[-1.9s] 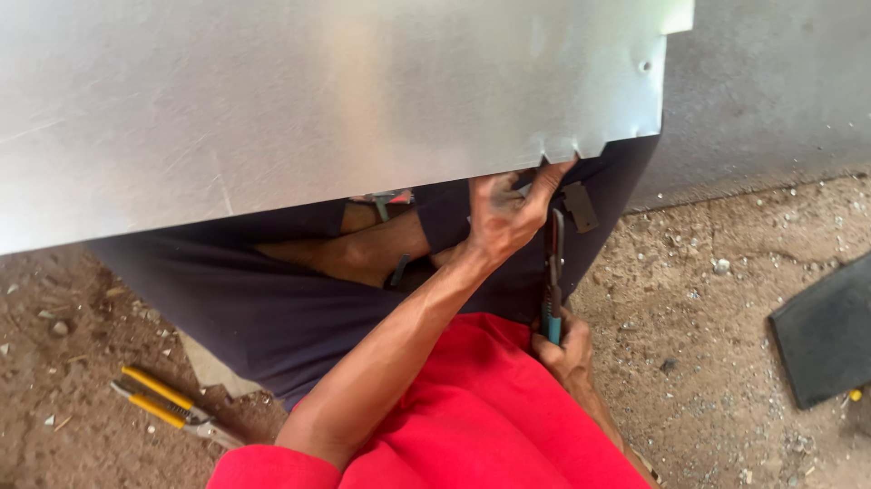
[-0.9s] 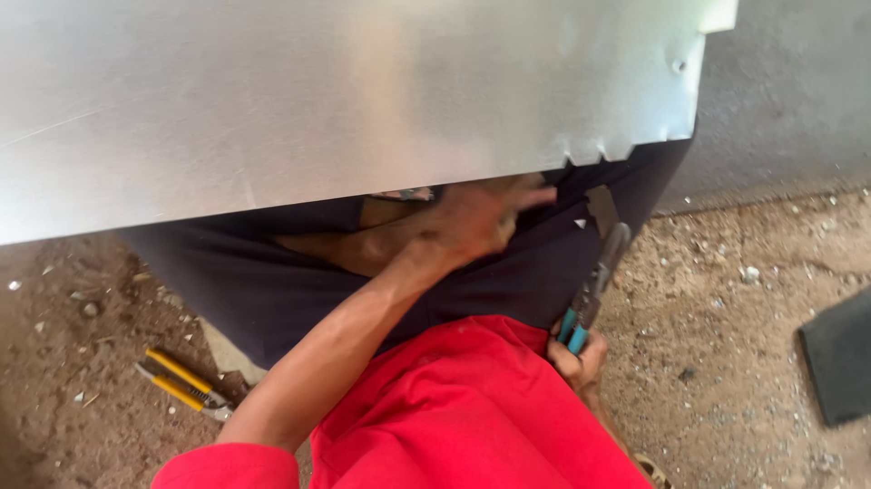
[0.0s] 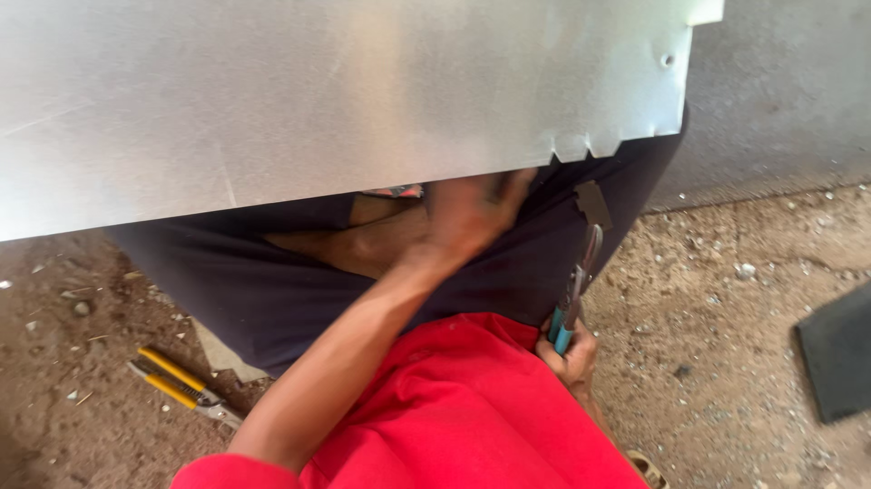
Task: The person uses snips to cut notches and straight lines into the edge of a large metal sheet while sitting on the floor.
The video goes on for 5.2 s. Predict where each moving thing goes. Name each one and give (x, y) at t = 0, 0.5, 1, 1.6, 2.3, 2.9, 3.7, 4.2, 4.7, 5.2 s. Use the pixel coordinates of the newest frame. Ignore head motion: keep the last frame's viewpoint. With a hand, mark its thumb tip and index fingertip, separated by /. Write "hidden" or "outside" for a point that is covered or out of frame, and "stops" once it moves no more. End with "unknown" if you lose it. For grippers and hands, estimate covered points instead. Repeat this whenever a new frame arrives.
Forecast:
large notched metal sheet: (347, 98) (347, 98) (326, 102) (276, 122) (303, 119) (298, 120) (331, 116) (251, 154) (105, 260) (125, 260)
teal-handled tin snips: (574, 292) (574, 289) (565, 281) (466, 222) (508, 217) (531, 205) (573, 200) (534, 261) (324, 290) (319, 254)
left hand: (528, 172)/(512, 155) (422, 242)/(409, 218) (264, 177)/(263, 176) (293, 168)/(341, 171) (432, 140)/(446, 129) (487, 131)/(490, 120) (472, 191)/(469, 146) (41, 354)/(80, 328) (134, 294)/(152, 278) (160, 282)/(182, 263)
right hand: (546, 340)/(549, 330) (544, 341)/(549, 332) (561, 346)/(558, 344) (502, 289)/(490, 257) (480, 322)/(469, 278) (499, 282)/(503, 272) (563, 276)/(557, 263) (518, 316)/(505, 306) (368, 346)/(345, 306) (362, 294)/(353, 278)

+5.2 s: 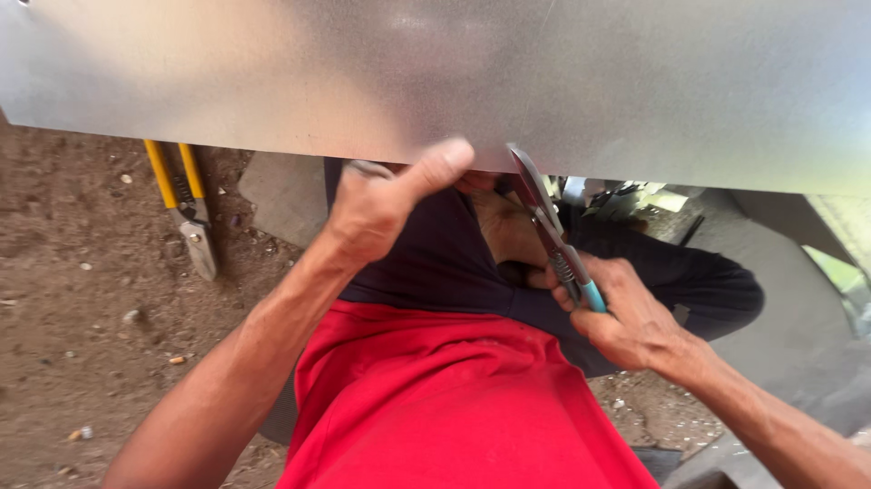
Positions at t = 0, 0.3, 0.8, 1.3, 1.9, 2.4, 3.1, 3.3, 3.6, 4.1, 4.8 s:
large notched metal sheet: (422, 82) (504, 88) (576, 122) (561, 117) (601, 98) (548, 69) (709, 140) (730, 153) (717, 139) (737, 141) (819, 156)
teal-handled tin snips: (555, 238) (616, 248) (680, 290) (714, 291) (606, 372) (606, 372) (606, 372) (606, 372) (606, 372) (606, 372) (657, 406)
small dark notched marking gauge: (679, 314) (679, 314) (679, 314) (679, 314) (679, 314) (684, 338) (756, 327) (762, 327) (773, 328) (792, 329) (661, 401)
left hand: (450, 150)/(472, 145) (529, 179)/(535, 174) (685, 243)/(687, 231) (733, 215)/(709, 226) (743, 313)/(691, 290) (408, 171)/(393, 149) (680, 299)/(638, 319) (702, 309)/(675, 314) (689, 297)/(666, 297) (692, 298)/(667, 304) (713, 419)/(709, 380)
right hand: (578, 311)/(555, 279) (650, 323)/(635, 304) (615, 354)/(600, 336) (705, 359)/(732, 332) (686, 355)/(690, 351) (708, 342)/(744, 346) (826, 366)/(843, 370) (816, 350)/(826, 349) (789, 369)/(778, 357) outside (694, 389)/(702, 389)

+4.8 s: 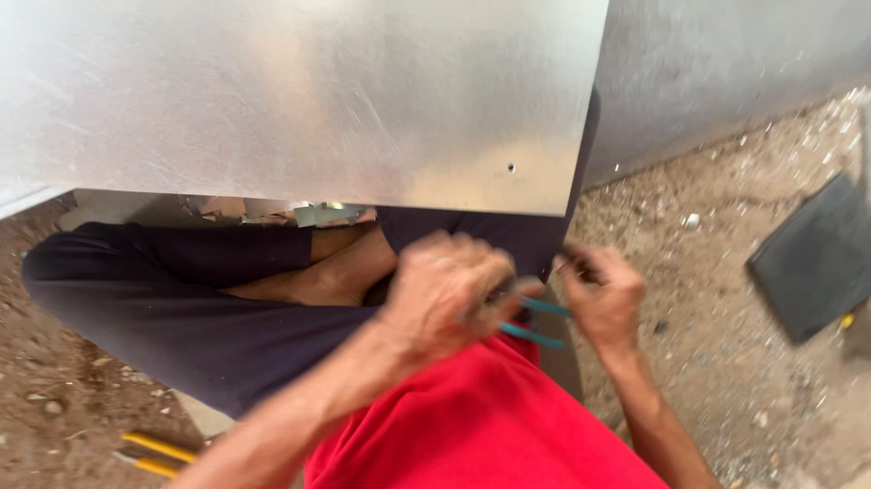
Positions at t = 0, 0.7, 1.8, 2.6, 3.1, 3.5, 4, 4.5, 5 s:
large notched metal sheet: (306, 98) (323, 98) (356, 91) (346, 104) (284, 113) (229, 133) (204, 127) (180, 127) (224, 100)
teal-handled tin snips: (510, 310) (492, 292) (523, 263) (517, 292) (452, 254) (407, 242) (387, 237) (379, 236) (409, 230)
small dark notched marking gauge: (581, 268) (554, 214) (538, 196) stops
rectangular metal offcut: hidden hidden hidden hidden hidden hidden (259, 226) (268, 237) (254, 256)
left hand: (524, 288)/(499, 261) (428, 184)/(491, 133) (497, 169)/(505, 168) (487, 179)/(489, 185) (300, 239)/(309, 243) (261, 244)/(282, 244) (265, 242)/(287, 251) (271, 250)/(290, 253) (245, 265)/(263, 253)
right hand: (556, 249)/(569, 239) (529, 205)/(535, 191) (517, 343)/(489, 300) (507, 352)/(496, 347) (504, 314)/(465, 278) (457, 292)/(431, 268) (433, 284)/(426, 273) (418, 285)/(419, 272) (465, 277)/(454, 265)

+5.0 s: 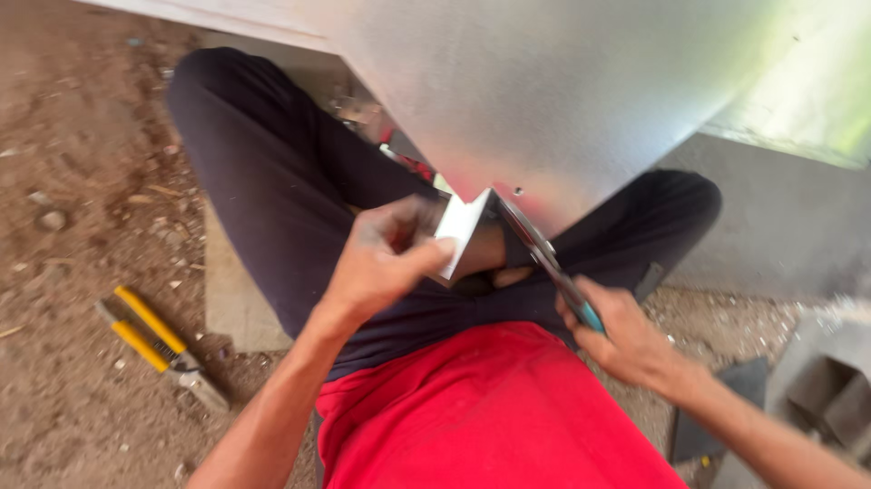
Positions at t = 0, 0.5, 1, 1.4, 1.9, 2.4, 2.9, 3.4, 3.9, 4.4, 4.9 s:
large notched metal sheet: (544, 88) (502, 105) (358, 121) (349, 129) (559, 105) (741, 168) (715, 165) (626, 148) (587, 168) (577, 141) (853, 189)
teal-handled tin snips: (548, 262) (548, 310) (494, 236) (484, 216) (598, 273) (689, 308) (676, 304) (617, 309) (576, 284) (542, 321) (555, 353)
left hand: (457, 238)/(458, 230) (529, 211)/(522, 216) (358, 224)/(361, 198) (345, 226)/(354, 202) (508, 213)/(503, 200) (709, 252)/(700, 250) (684, 263)/(674, 254) (590, 260)/(581, 256) (526, 247)/(529, 228) (566, 233)/(554, 221) (503, 186)/(510, 190)
right hand: (581, 326)/(571, 311) (567, 358)/(560, 353) (549, 292)/(509, 257) (543, 254)/(521, 239) (618, 341)/(577, 322) (625, 368)/(618, 306) (612, 347)/(603, 325) (596, 344)/(589, 339) (596, 335)/(572, 311) (560, 372)/(562, 366) (540, 370)/(536, 361)

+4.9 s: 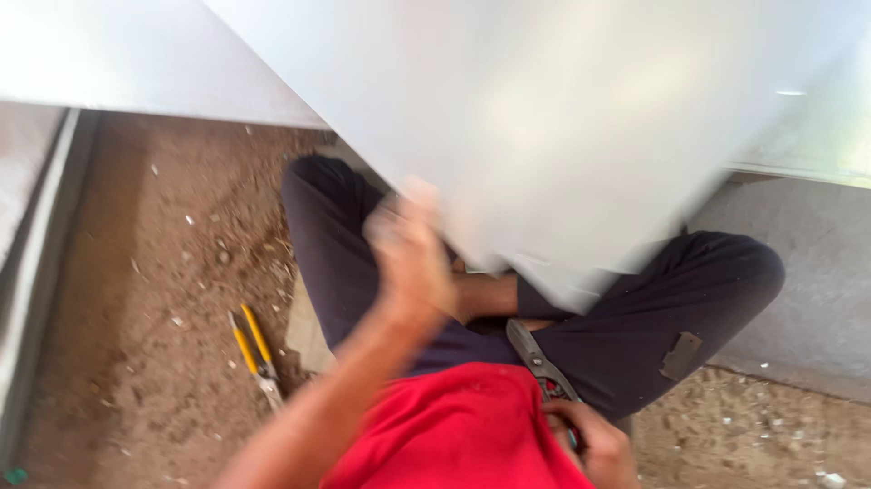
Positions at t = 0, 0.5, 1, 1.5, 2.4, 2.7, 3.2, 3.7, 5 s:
large notched metal sheet: (531, 122) (742, 58) outside outside outside outside outside outside outside
teal-handled tin snips: (547, 379) (552, 252) stops
large metal sheet with round dimple: (136, 61) (136, 61) (136, 61) (136, 61) outside outside outside outside outside
left hand: (429, 200)/(441, 205) outside outside/(587, 20) outside outside outside (529, 92)/(591, 55) outside outside
right hand: (550, 408)/(549, 399) (626, 195)/(618, 206) (744, 224)/(744, 219) (778, 134)/(774, 141) (686, 6)/outside (586, 97)/(647, 45) (629, 223)/(675, 204) (834, 111)/(823, 106) (677, 30)/(668, 29)

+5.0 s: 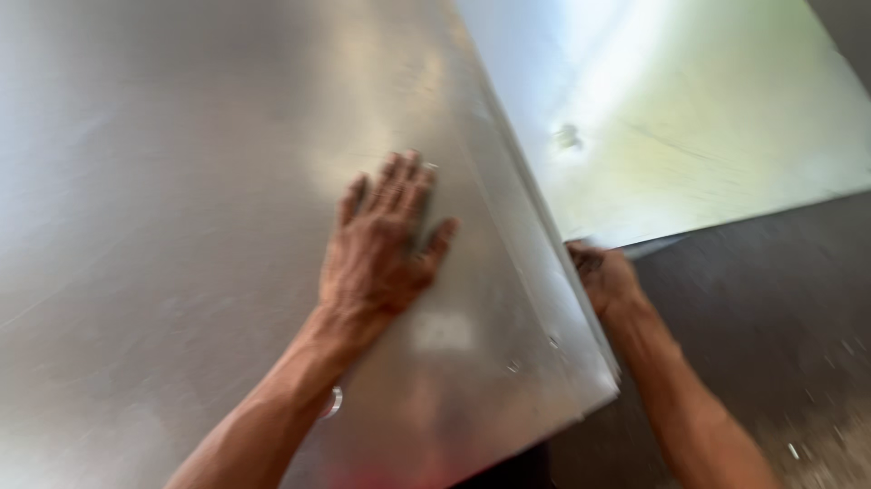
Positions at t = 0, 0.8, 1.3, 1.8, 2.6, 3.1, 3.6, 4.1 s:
large notched metal sheet: (674, 115) (693, 140) (690, 199) (677, 116) (705, 138) (719, 167) stops
large metal sheet with round dimple: (265, 251) (287, 278) (296, 264) (268, 298) (303, 286) (329, 316) (424, 443) (450, 424)
left hand: (454, 219)/(429, 158) (488, 226)/(460, 165) (483, 212)/(460, 155) (471, 229)/(453, 179) (474, 221)/(462, 171) (501, 214)/(486, 163) (614, 333)/(593, 271) outside/(677, 488)
right hand: (578, 245)/(569, 247) (644, 238)/(660, 230) (724, 363)/(732, 358) (706, 221)/(710, 223) (697, 275)/(705, 287) (705, 292)/(703, 285) outside (795, 432)/(797, 423)

